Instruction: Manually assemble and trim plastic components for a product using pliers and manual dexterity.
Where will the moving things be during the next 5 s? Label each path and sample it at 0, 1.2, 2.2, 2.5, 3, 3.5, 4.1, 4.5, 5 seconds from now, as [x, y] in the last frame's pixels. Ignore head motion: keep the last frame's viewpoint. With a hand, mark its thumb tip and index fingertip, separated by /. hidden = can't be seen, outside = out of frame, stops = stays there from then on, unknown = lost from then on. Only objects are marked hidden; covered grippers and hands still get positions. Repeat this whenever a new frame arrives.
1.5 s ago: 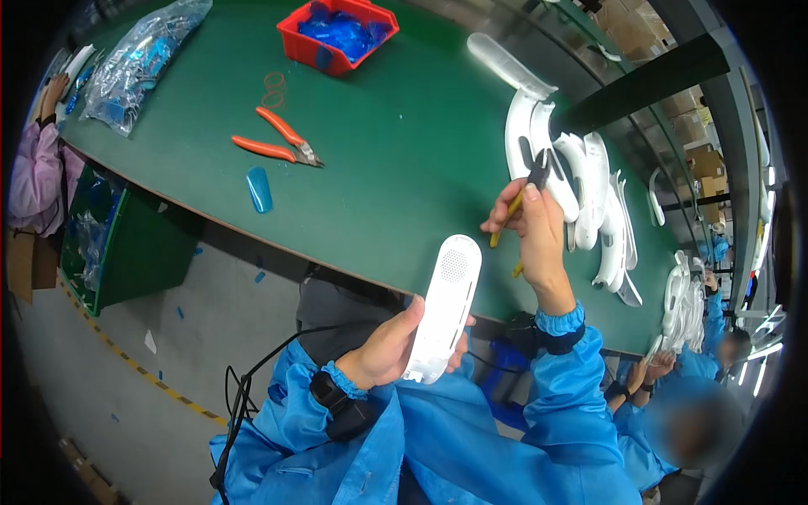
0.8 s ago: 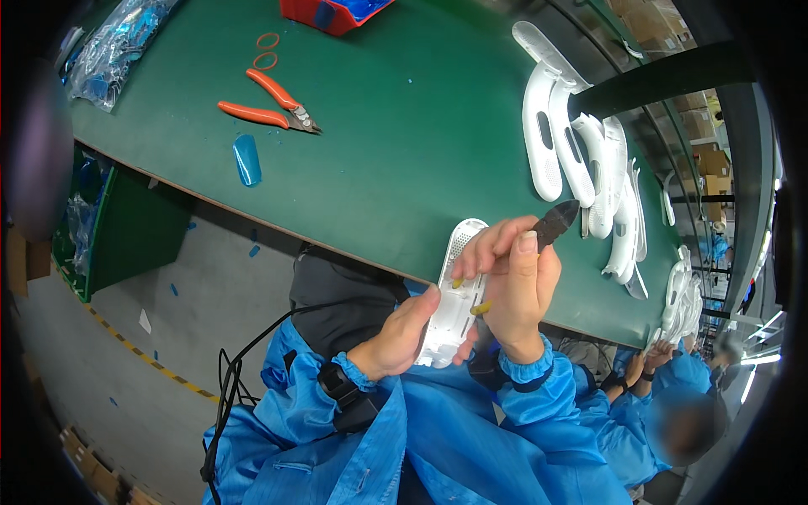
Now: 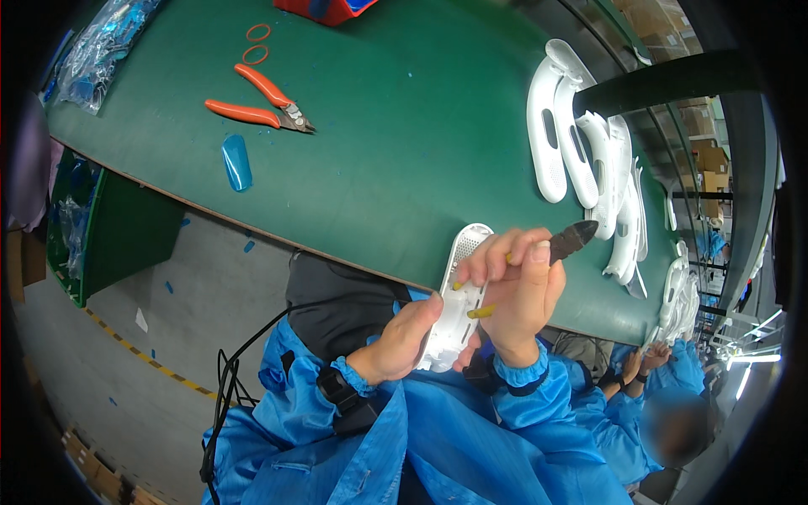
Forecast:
yellow-handled cutting pliers: [550, 249] [559, 267] [583, 247] [542, 252] [532, 289] [554, 259] [541, 281] [561, 282] [560, 154]
white plastic shell with speaker grille: [456, 300] [458, 296] [459, 272] [463, 259] [464, 256] [467, 255] [474, 256] [475, 254] [473, 114]
left hand: [430, 288]/[477, 315] [435, 291]/[477, 322] [443, 335]/[449, 317] [446, 316]/[449, 302] [447, 316]/[451, 301] [457, 320]/[468, 316] [458, 320]/[472, 316] [460, 321]/[471, 317] [512, 267]/[499, 194]
right hand: [541, 243]/[512, 254] [548, 258]/[523, 269] [562, 230]/[531, 246] [530, 247]/[506, 262] [506, 278]/[489, 283] [546, 252]/[517, 263] [526, 268]/[502, 275] [533, 287]/[513, 286] [526, 174]/[547, 115]

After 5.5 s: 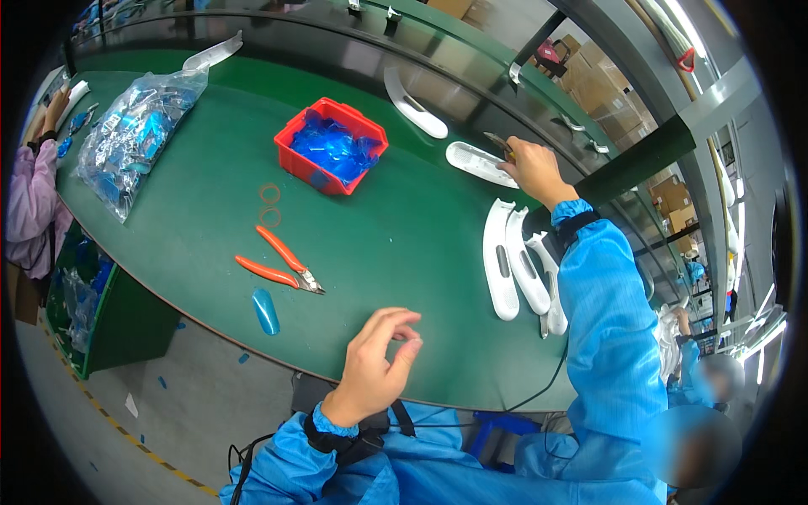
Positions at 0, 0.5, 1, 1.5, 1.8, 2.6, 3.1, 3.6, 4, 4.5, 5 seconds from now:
yellow-handled cutting pliers: [505, 148] [538, 153] [586, 162] [469, 304] [527, 321] [498, 372] [503, 370] [489, 373] [512, 370] [505, 383] [506, 359]
white plastic shell with speaker grille: [482, 164] [530, 214] [530, 214] [530, 214] [530, 214] hidden hidden hidden hidden hidden hidden
white plastic shell with speaker grille: [413, 110] [429, 112] [513, 204] [447, 404] [436, 412] [435, 408] stops
left hand: [414, 341]/[415, 318] [412, 339]/[413, 328] [392, 332]/[385, 306] [413, 384]/[465, 397] [412, 398]/[457, 414] [414, 396]/[456, 413] [415, 399]/[457, 411] [416, 396]/[456, 412] [420, 398]/[457, 411] [421, 399]/[457, 421] [440, 450]/[443, 424]
right hand: [505, 158]/[509, 148] [443, 144]/[457, 131] [568, 165]/[555, 174] [456, 330]/[456, 325] [513, 321]/[494, 331] [486, 371]/[469, 381] [494, 366]/[474, 378] [480, 367]/[463, 377] [504, 365]/[486, 379] [489, 378]/[476, 385] [493, 353]/[478, 364]

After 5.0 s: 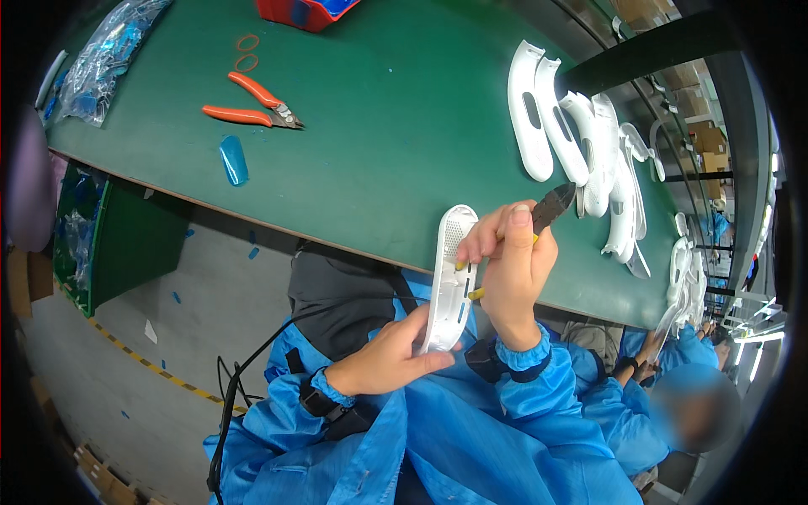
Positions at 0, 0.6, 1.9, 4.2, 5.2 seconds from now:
yellow-handled cutting pliers: [539, 217] [532, 223] [542, 230] [536, 234] [511, 262]
white plastic shell with speaker grille: [451, 280] [455, 242] [457, 243] [465, 243] [471, 243]
left hand: [449, 344]/[456, 309] [446, 298]/[449, 284] [449, 301]/[450, 289] [457, 306]/[469, 300] [451, 305]/[466, 296]
right hand: [522, 206]/[502, 223] [517, 217]/[494, 236] [533, 227]/[506, 250] [519, 225]/[496, 244] [488, 252]/[470, 260]

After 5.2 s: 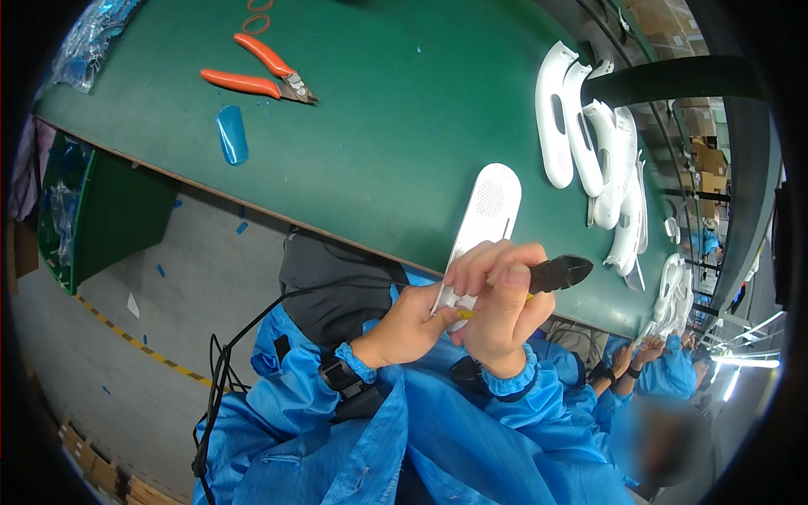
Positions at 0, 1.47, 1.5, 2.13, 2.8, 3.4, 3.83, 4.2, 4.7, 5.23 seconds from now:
yellow-handled cutting pliers: [537, 278] outside outside [647, 9] [566, 137] [607, 194] [547, 226] [560, 228] [561, 235] [539, 266]
white plastic shell with speaker grille: [478, 241] [591, 49] [591, 49] [591, 49] [591, 49] [591, 49] hidden hidden hidden hidden
white plastic shell with speaker grille: hidden outside outside outside [447, 271] [453, 277] stops
left hand: [457, 306]/[472, 298] [432, 178]/[438, 147] [430, 178]/[436, 148] [425, 155]/[424, 121] [402, 239]/[477, 274] [421, 266]/[476, 299] [424, 265]/[478, 297] [424, 269]/[477, 295] [427, 271]/[480, 295] [425, 274]/[473, 300]
right hand: [516, 266]/[492, 270] outside outside [614, 8]/[617, 5] [533, 149]/[524, 138] [611, 199]/[557, 183] [529, 219]/[500, 232] [543, 218]/[514, 231] [546, 226]/[516, 239] [520, 252]/[497, 256]

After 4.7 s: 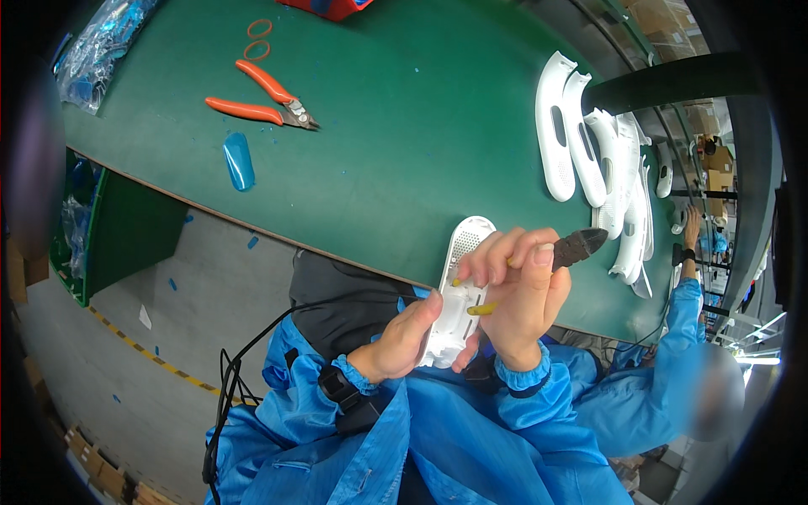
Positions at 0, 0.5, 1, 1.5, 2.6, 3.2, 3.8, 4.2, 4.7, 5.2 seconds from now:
yellow-handled cutting pliers: [558, 252] [536, 285] [569, 268] [564, 269] [564, 229] [550, 253] [555, 262] [561, 259] [543, 273] [560, 249]
white plastic shell with speaker grille: [457, 294] [456, 293] [459, 294] [461, 292] [456, 288] [466, 252] stops
left hand: [430, 288]/[484, 310] [429, 291]/[477, 315] [434, 286]/[477, 331] [435, 289]/[477, 332] [442, 354]/[452, 330] [453, 314]/[457, 304] stops
right hand: [543, 245]/[514, 257] [517, 271]/[495, 275] [554, 257]/[526, 268] [548, 259]/[521, 269] [551, 216]/[522, 234] [533, 249]/[508, 264] [542, 254]/[514, 269] [548, 252]/[518, 267] [524, 268]/[501, 273] [548, 242]/[521, 264]

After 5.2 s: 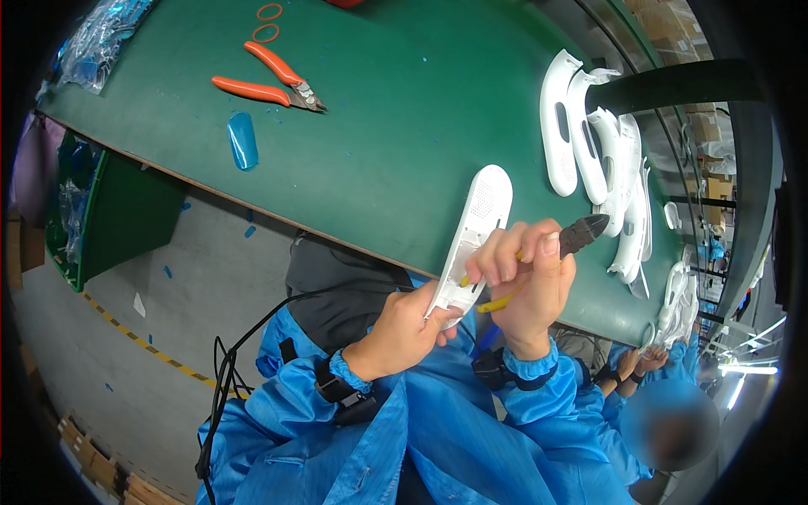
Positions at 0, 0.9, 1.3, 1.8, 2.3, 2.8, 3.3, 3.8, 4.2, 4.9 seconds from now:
yellow-handled cutting pliers: [564, 241] [553, 294] [548, 279] [557, 279] [550, 279] [561, 252] [560, 255] [570, 276] [582, 257] outside
white plastic shell with speaker grille: [471, 244] [473, 243] [470, 244] [471, 238] [473, 240] [476, 246] [480, 244] [482, 247] [468, 242] outside
left hand: [454, 307]/[457, 296] [453, 308]/[457, 302] [455, 306]/[458, 301] [454, 301]/[457, 299] [452, 303]/[457, 300] [466, 310]/[474, 309] [465, 313]/[475, 310] [463, 315]/[469, 316] [469, 323]/[478, 326] [437, 196]/[440, 172]
right hand: [552, 234]/[525, 255] [535, 282]/[512, 287] [534, 271]/[511, 281] [545, 290]/[521, 297] [542, 280]/[519, 286] [550, 238]/[522, 253] [544, 245]/[517, 257] [540, 261]/[517, 265] [546, 258]/[547, 240] [557, 6]/[559, 4]

